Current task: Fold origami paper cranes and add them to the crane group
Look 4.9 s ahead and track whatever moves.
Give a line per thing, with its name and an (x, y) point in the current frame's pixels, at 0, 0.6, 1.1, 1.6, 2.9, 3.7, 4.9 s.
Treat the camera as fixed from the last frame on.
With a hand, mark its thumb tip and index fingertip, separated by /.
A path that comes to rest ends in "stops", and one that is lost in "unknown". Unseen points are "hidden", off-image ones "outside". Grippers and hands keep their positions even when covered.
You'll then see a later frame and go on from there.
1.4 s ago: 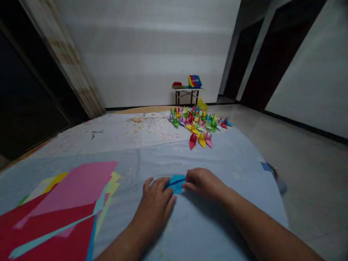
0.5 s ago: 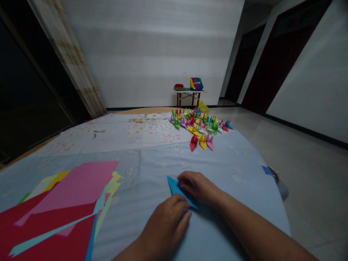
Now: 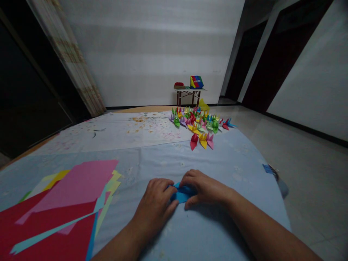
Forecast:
blue folded origami paper: (182, 194) (176, 184) (174, 184) (174, 183) (174, 184) (177, 184) (166, 172)
left hand: (176, 201)/(178, 194) (174, 195)/(177, 193) (174, 195)/(175, 194) (173, 188)/(172, 192) (169, 189)/(168, 189) (165, 190)/(171, 182) (170, 178)/(171, 170)
right hand: (187, 210)/(180, 189) (181, 194)/(176, 187) (179, 190)/(179, 190) (179, 187)/(180, 188) (179, 187)/(183, 184) (188, 179)/(187, 179) (175, 195)/(174, 165)

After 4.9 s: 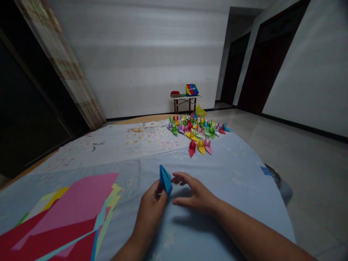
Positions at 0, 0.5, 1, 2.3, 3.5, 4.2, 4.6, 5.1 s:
blue folded origami paper: (165, 181) (167, 184) (175, 191) (170, 182) (169, 185) (175, 185) (175, 186) (174, 191)
left hand: (170, 188)/(171, 179) (172, 189)/(173, 181) (170, 201)/(176, 191) (170, 187)/(166, 180) (166, 186)/(165, 191) (171, 188)/(173, 182) (178, 194)/(176, 182) (173, 191)/(167, 175)
right hand: (175, 205)/(173, 174) (182, 193)/(172, 185) (189, 196)/(178, 193) (185, 185)/(177, 175) (177, 196)/(175, 196) (179, 195)/(181, 195) (182, 183)/(185, 185) (182, 186)/(181, 186)

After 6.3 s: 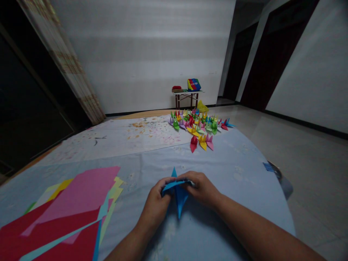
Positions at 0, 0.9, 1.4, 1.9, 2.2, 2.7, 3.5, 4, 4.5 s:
blue folded origami paper: (178, 191) (171, 184) (173, 187) (170, 185) (169, 186) (174, 188) (172, 188) (174, 189) (177, 192)
left hand: (171, 194)/(177, 179) (172, 183)/(170, 178) (171, 179)/(174, 179) (169, 179)/(169, 175) (171, 180)/(171, 178) (178, 184)/(177, 179) (172, 192)/(172, 178) (177, 193)/(177, 180) (184, 199)/(184, 185)
right hand: (182, 185)/(174, 181) (180, 181)/(176, 182) (181, 182)/(176, 182) (184, 174)/(177, 175) (178, 184)/(174, 179) (178, 183)/(180, 185) (185, 183)/(179, 180) (183, 179)/(179, 177) (183, 181)/(186, 183)

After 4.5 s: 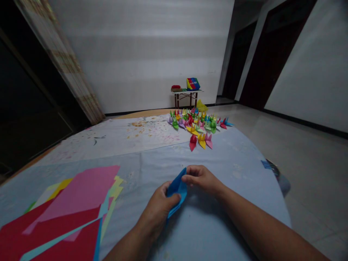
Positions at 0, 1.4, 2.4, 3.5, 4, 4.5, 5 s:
blue folded origami paper: (177, 190) (173, 186) (180, 182) (177, 188) (176, 187) (177, 190) (177, 190)
left hand: (183, 196)/(184, 183) (180, 188)/(175, 178) (175, 181)/(178, 175) (176, 184)/(178, 181) (176, 186)/(177, 180) (179, 185)/(177, 180) (183, 191)/(176, 178)
right hand: (182, 179)/(185, 181) (177, 184)/(179, 186) (182, 179)/(182, 179) (179, 183)/(181, 182) (180, 184)/(178, 183) (178, 186)/(182, 188) (178, 188)/(182, 189)

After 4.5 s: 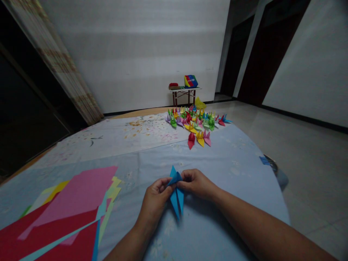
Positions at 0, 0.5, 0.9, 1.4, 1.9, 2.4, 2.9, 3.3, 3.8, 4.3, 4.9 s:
blue folded origami paper: (176, 189) (175, 190) (172, 188) (173, 186) (172, 186) (173, 186) (179, 194) (179, 194) stops
left hand: (177, 184)/(175, 179) (181, 190)/(174, 177) (179, 189)/(170, 173) (174, 189)/(169, 173) (174, 191)/(170, 174) (178, 189)/(172, 174) (186, 195)/(179, 179) (185, 195)/(175, 174) (186, 196)/(176, 178) (188, 198)/(182, 184) (188, 198)/(182, 185)
right hand: (176, 186)/(181, 187) (176, 187)/(181, 188) (178, 185)/(175, 184) (177, 189)/(171, 183) (178, 188)/(170, 185) (178, 183)/(178, 182) (176, 181)/(184, 180) (177, 180)/(183, 180) (180, 173)/(186, 180) (180, 173)/(184, 178) (183, 165)/(186, 179)

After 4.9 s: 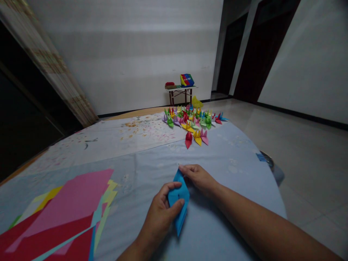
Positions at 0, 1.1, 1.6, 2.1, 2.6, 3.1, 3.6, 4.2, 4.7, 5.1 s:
blue folded origami paper: (179, 197) (176, 187) (176, 187) (175, 187) (173, 186) (175, 189) (178, 188) stops
left hand: (185, 199)/(180, 186) (181, 203)/(179, 185) (185, 206)/(182, 189) (181, 204)/(178, 181) (171, 198)/(170, 179) (184, 208)/(179, 185) (189, 210)/(185, 187) (191, 211)/(186, 188) unknown
right hand: (180, 166)/(183, 179) (174, 166)/(175, 169) (175, 173)/(176, 174) (177, 168)/(178, 170) (178, 179)/(180, 183) (176, 181)/(176, 183) (182, 180)/(183, 182) (176, 173)/(177, 172) (174, 171)/(177, 170) (174, 163)/(177, 166)

